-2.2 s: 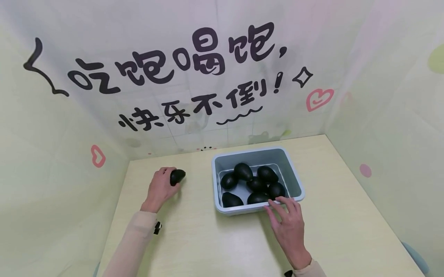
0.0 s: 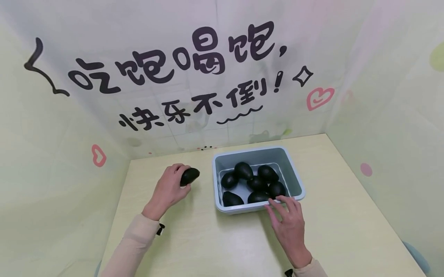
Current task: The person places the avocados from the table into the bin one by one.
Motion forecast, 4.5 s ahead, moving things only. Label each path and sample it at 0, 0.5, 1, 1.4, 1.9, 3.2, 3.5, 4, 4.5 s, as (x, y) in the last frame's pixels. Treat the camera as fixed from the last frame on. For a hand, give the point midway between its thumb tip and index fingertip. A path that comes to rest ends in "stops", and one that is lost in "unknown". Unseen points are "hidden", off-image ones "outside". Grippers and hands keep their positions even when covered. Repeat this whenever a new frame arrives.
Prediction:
dark avocado: (189, 176) (191, 176) (194, 173) (199, 175) (206, 175) (221, 180) (224, 181) (230, 178) (239, 188)
left hand: (183, 176) (185, 176) (189, 173) (194, 174) (201, 176) (216, 180) (218, 182) (224, 178) (224, 174)

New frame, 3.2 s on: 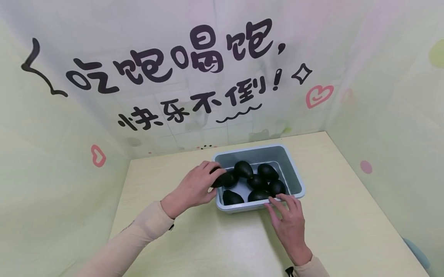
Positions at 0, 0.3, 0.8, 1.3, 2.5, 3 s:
dark avocado: (221, 179) (224, 180) (229, 177) (239, 186) stops
left hand: (215, 179) (217, 181) (223, 177) (223, 173) (215, 182) (207, 190)

